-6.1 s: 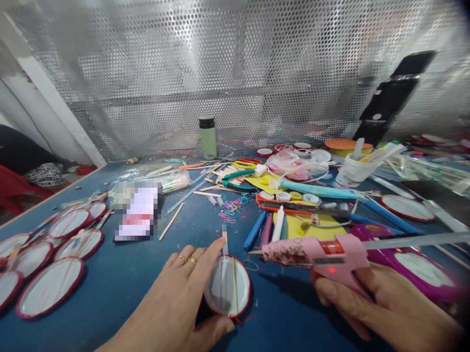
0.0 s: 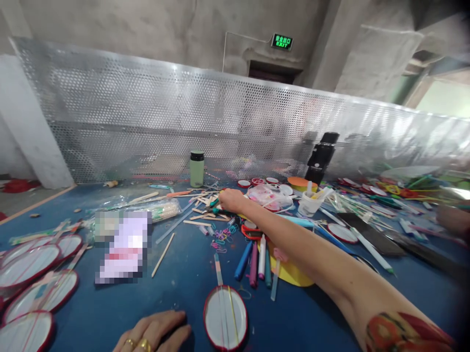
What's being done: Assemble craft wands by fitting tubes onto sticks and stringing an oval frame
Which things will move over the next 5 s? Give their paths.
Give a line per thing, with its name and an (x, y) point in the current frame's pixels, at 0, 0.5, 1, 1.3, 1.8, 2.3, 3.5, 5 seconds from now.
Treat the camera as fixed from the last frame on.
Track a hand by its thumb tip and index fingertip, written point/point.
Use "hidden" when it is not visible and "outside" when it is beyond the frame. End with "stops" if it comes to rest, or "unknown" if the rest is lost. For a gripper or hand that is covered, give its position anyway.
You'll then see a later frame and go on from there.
thin red string: hidden hidden (220, 242) (216, 281) (232, 297) (236, 303) (231, 247) (243, 268)

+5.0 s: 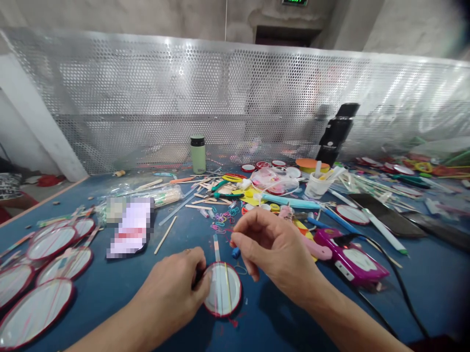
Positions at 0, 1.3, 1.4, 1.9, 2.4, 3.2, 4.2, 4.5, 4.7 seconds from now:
red-rimmed oval frame on a stick: (222, 289) (214, 286) (214, 286) (210, 282) (203, 280) (208, 275) (201, 257) (196, 241) (192, 236)
left hand: (206, 272)/(204, 279) (194, 268)/(204, 268) (193, 268)/(203, 268) (200, 267)/(204, 256) (203, 265)/(199, 266) (205, 266)/(196, 264) (198, 251)/(196, 251) (192, 242)/(188, 241) (189, 240)/(184, 238)
right hand: (232, 234)/(239, 236) (229, 236)/(227, 234) (230, 236)/(227, 236) (230, 235)/(230, 237) (231, 234)/(231, 236) (227, 256)/(214, 246) (224, 254)/(223, 260) (228, 242)/(224, 238) (232, 240)/(228, 239)

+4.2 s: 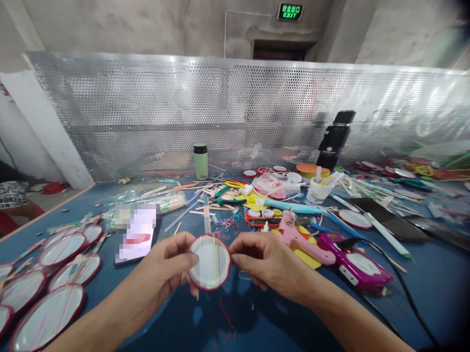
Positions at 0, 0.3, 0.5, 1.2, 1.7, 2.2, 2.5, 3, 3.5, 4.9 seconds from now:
red-rimmed oval frame on a stick: (209, 262) (202, 246) (199, 240) (203, 247) (199, 262) (220, 279) (214, 263) (208, 270) (221, 303) (198, 281)
left hand: (205, 256)/(204, 256) (199, 247)/(195, 246) (196, 245)/(191, 243) (200, 245)/(197, 245) (198, 237)/(195, 240) (205, 252)/(207, 258) (203, 253)/(204, 258) (208, 260)/(213, 264) (228, 280)/(235, 283) (208, 261)/(205, 256)
right hand: (230, 258)/(229, 265) (234, 247)/(229, 243) (237, 244)/(233, 244) (277, 236)/(265, 215) unknown

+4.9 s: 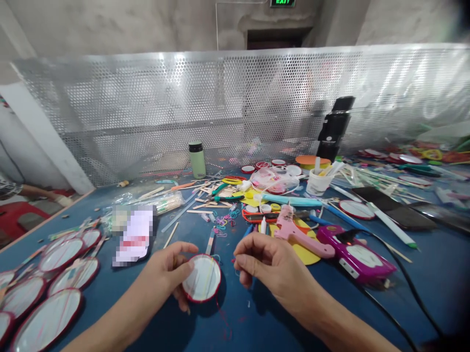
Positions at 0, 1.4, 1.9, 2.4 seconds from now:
red-rimmed oval frame on a stick: (201, 279) (209, 303) stops
thin red string: (234, 261) hidden hidden (273, 314)

